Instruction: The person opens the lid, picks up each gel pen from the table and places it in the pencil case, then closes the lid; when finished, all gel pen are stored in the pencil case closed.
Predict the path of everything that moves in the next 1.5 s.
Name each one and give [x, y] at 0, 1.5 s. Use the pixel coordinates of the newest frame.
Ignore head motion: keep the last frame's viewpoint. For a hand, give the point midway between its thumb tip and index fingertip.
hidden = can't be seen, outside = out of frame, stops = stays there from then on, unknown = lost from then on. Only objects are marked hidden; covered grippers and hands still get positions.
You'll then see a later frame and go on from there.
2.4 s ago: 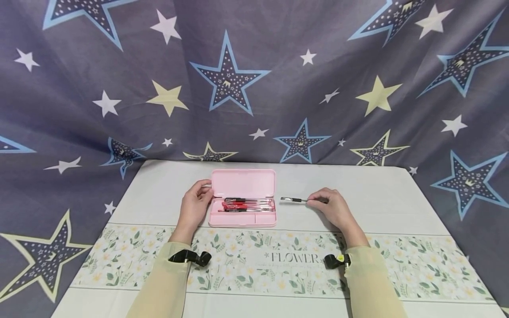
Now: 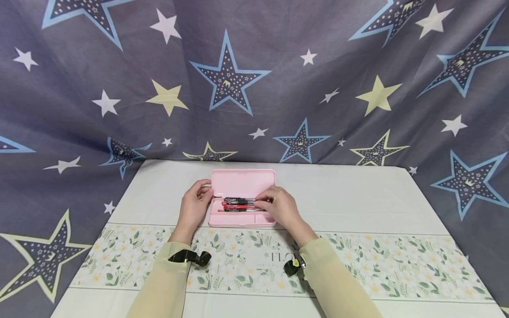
pink pencil case with hinged lid: [243, 197] [243, 210]
left hand: [208, 185] [213, 202]
right hand: [250, 201] [263, 196]

